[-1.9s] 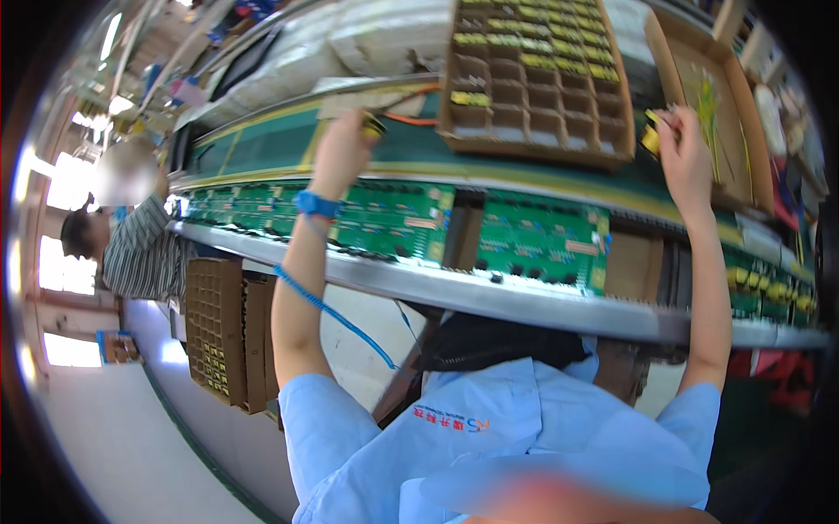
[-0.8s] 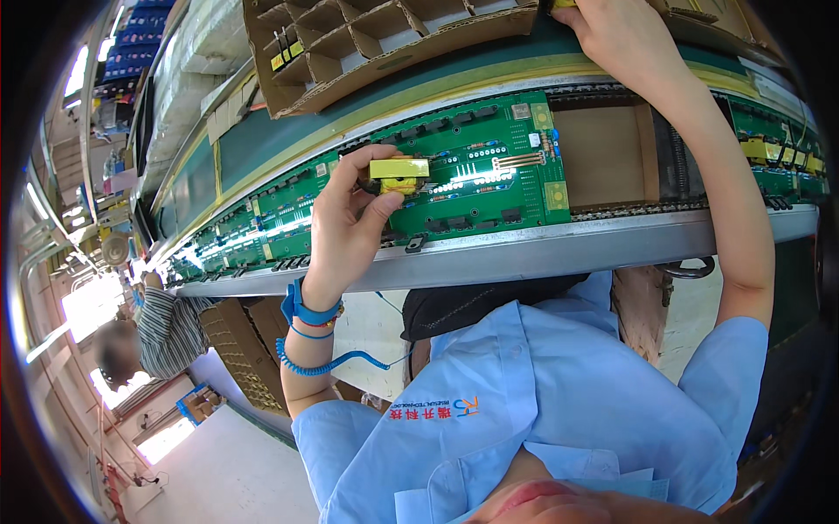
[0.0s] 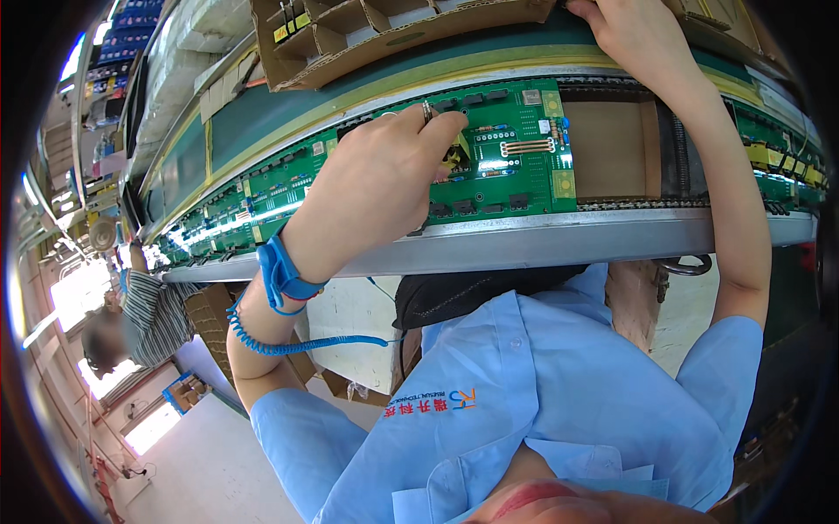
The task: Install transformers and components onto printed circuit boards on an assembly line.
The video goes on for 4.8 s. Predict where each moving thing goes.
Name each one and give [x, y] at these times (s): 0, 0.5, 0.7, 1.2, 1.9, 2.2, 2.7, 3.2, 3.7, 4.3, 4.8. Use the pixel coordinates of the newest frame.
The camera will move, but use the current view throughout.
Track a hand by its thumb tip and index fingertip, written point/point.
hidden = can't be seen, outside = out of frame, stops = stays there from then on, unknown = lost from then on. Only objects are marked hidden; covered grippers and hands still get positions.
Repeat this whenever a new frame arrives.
yellow transformer: [454, 153] [459, 158] [429, 161] stops
yellow transformer: outside outside outside outside outside [553, 96] [552, 104] [522, 132] [518, 133] [510, 142] [547, 140]
yellow transformer: [291, 26] [291, 26] [291, 26] [325, 15] [216, 76] [290, 145] [387, 162] [406, 161] [407, 163] [349, 151] [386, 144]
left hand: [432, 171]/[453, 125] [433, 172]/[455, 122] [394, 125]/[396, 59] [312, 38]/[311, 7] [204, 91]/[200, 54] [282, 164]/[278, 108] [381, 186]/[377, 126] [407, 189]/[394, 131] [410, 191]/[396, 132] [360, 174]/[343, 122] [391, 161]/[383, 116]
right hand: [585, 4]/outside [594, 5]/outside [588, 1]/outside [598, 4]/outside [647, 11]/outside [569, 108]/[536, 60] [556, 116]/[527, 79] [540, 148]/[494, 113] [524, 151]/[491, 116] [529, 159]/[498, 133] [574, 160]/[530, 120]

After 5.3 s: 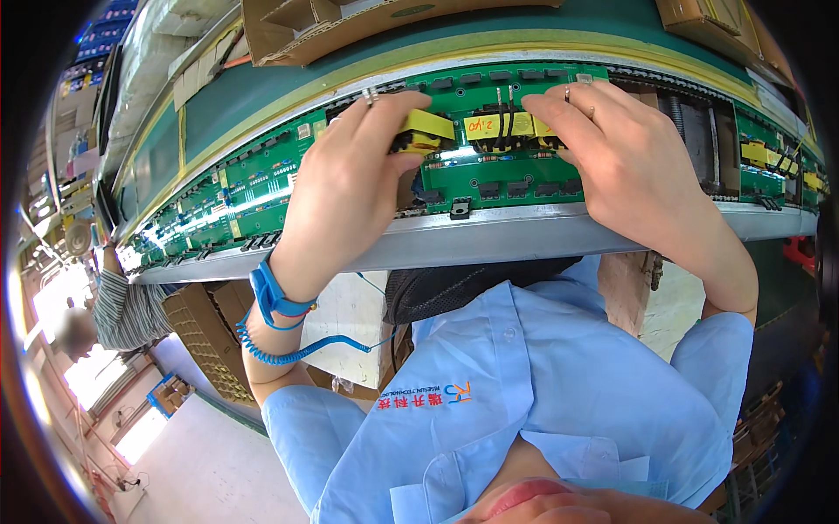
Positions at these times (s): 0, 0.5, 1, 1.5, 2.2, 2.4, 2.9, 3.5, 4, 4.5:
yellow transformer: [498, 128] [498, 128] [498, 128] [498, 128] [498, 128] [498, 128] [498, 128] [498, 128] [649, 131] [740, 151]
yellow transformer: [547, 130] [550, 131] [551, 110] [633, 125] [633, 125] [633, 125] [633, 125] [633, 125] [704, 144] [785, 173]
yellow transformer: [423, 132] [460, 152] [465, 130] [492, 177] [542, 161] [595, 161] [692, 150] [699, 133] [648, 144] [698, 146]
green circuit board: [511, 139] [511, 139] [511, 139] [511, 139] [511, 139] [511, 139] [511, 139] [511, 139] [663, 144] [741, 161]
yellow-green wire with ring terminal: hidden hidden hidden hidden hidden hidden [718, 75] [688, 76] [722, 129] hidden
left hand: [404, 157]/[419, 100] [426, 161]/[449, 122] [425, 148]/[444, 113] [517, 164]/[531, 64] [533, 151]/[564, 57] [535, 154]/[572, 63] [512, 155]/[559, 60] [512, 154]/[566, 57] [588, 153]/[626, 76] [659, 149]/[679, 72]
right hand: [582, 146]/[543, 108] [583, 149]/[544, 109] [590, 136]/[546, 84] outside unknown

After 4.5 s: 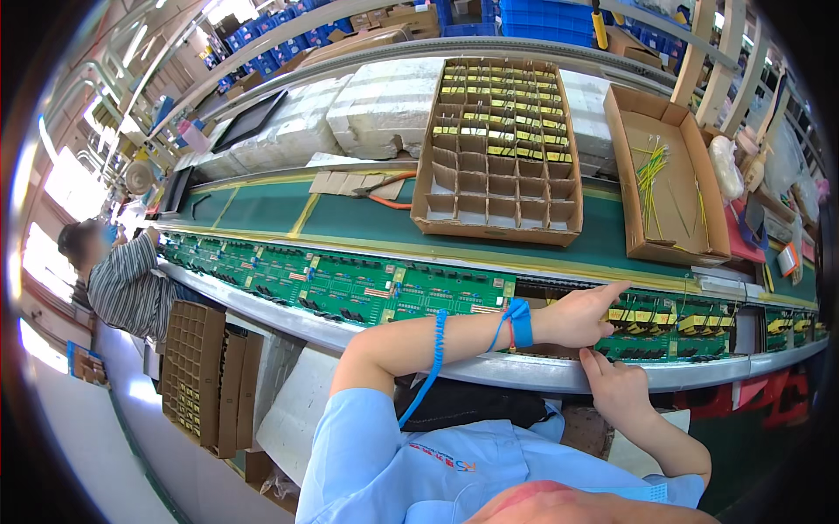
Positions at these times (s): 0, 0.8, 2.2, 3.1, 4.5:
yellow transformer: [663, 320] [690, 307] stops
yellow transformer: [705, 322] [713, 306] stops
yellow transformer: [623, 317] [686, 317] stops
green circuit board: [665, 326] [702, 320] stops
green circuit board: [450, 296] [452, 306] [517, 319] stops
yellow transformer: hidden hidden [529, 144] [502, 231] [513, 314]
yellow transformer: hidden [555, 159] [561, 150] [608, 237] [605, 237]
left hand: [607, 331]/[627, 282] [461, 316]/[470, 276] [538, 141]/[529, 139] [495, 246]/[503, 204] [496, 322]/[518, 297]
right hand: [598, 381]/[589, 353] [675, 374]/[670, 355] [572, 141]/[580, 143] [603, 234]/[610, 208] [608, 249]/[609, 218]

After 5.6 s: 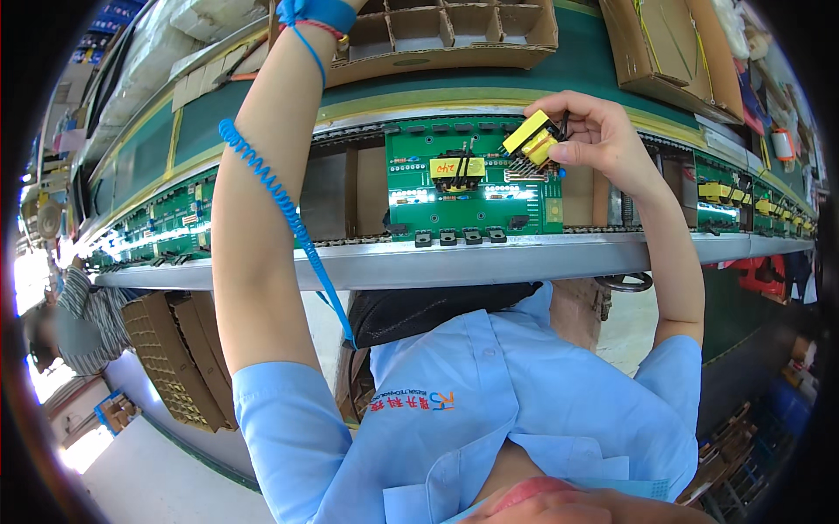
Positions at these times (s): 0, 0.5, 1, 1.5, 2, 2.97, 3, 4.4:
yellow transformer: [532, 140] [534, 141] [507, 167] [508, 162] [535, 142] [506, 164] [507, 165] [510, 170]
yellow transformer: hidden hidden hidden hidden [438, 138] [459, 153] [458, 153] [365, 169]
left hand: outside outside outside outside [421, 155]/[419, 107] [434, 183]/[428, 122] [434, 183]/[428, 122] [364, 186]/[362, 143]
right hand: [550, 153]/[529, 116] [546, 155]/[526, 118] [527, 184]/[508, 149] [526, 176]/[510, 138] [555, 152]/[531, 114] [525, 181]/[501, 147] [525, 180]/[501, 147] [667, 37]/[683, 45]

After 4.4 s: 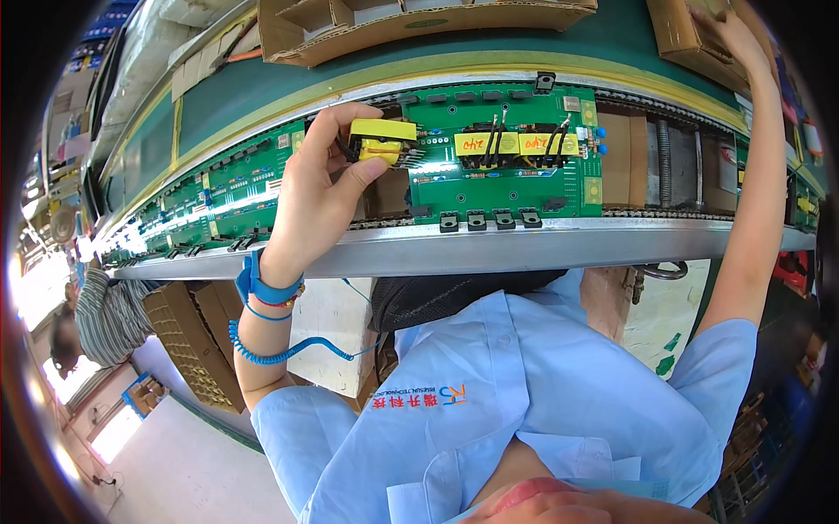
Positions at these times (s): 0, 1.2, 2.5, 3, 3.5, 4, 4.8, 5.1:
green circuit board: [501, 152] [501, 152] [501, 152] [571, 156] [729, 179] [762, 187] stops
yellow transformer: [486, 147] [486, 147] [486, 147] [568, 144] [728, 168] [769, 184] stops
yellow transformer: [548, 147] [548, 147] [548, 147] [619, 148] [767, 188] [789, 194] stops
yellow transformer: [383, 141] [450, 141] [409, 152] [496, 141] [691, 155] [749, 178] stops
yellow-green wire with ring terminal: hidden hidden [584, 116] [653, 133] hidden hidden hidden hidden
green circuit board: [252, 187] [252, 187] [252, 187] [252, 187] [252, 187] [333, 172] [505, 150] [505, 150]
left hand: [382, 162]/[376, 114] [415, 171]/[435, 151] [406, 194]/[397, 86] [475, 195]/[497, 82] [642, 222]/[689, 150] [336, 208]/[287, 154] outside unknown

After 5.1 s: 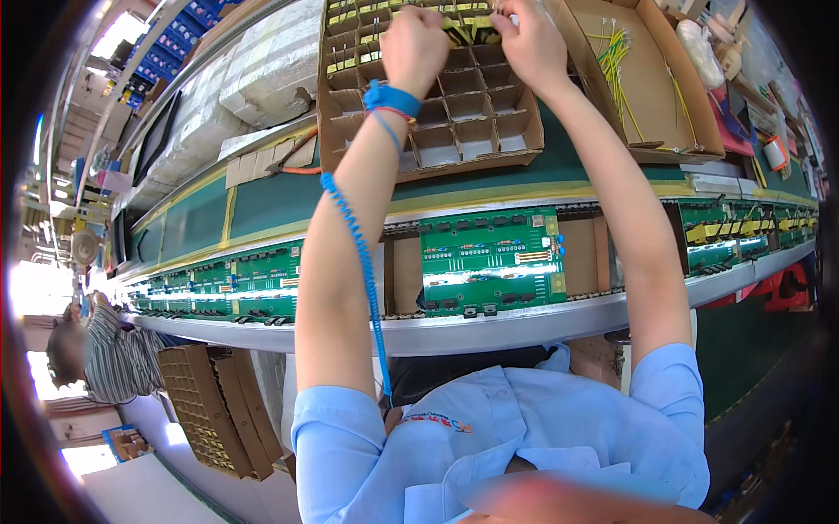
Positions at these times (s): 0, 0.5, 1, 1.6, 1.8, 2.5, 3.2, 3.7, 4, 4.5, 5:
yellow transformer: [451, 29] [414, 50] [441, 252] [445, 256] [470, 259] [490, 264] [475, 258] stops
yellow transformer: [486, 26] [573, 109] [562, 135] [564, 138] [565, 138] [567, 141] [555, 201] [537, 230] stops
left hand: [438, 13]/[425, 13] [402, 56]/[405, 34] [429, 270]/[441, 224] [428, 275]/[444, 234] [444, 273]/[469, 234] [474, 274]/[502, 223] [373, 10]/[362, 17] [386, 38]/[386, 20] [370, 34]/[355, 15] [395, 146]/[381, 105] [399, 188]/[380, 142]
right hand: [500, 13]/[509, 12] [589, 89]/[582, 88] [570, 110]/[578, 107] [561, 132]/[561, 118] [568, 145]/[566, 116] [571, 144]/[566, 119] [567, 214]/[549, 181] [551, 239]/[529, 210] [551, 236]/[529, 210] [555, 240]/[532, 211] [557, 242]/[530, 212]

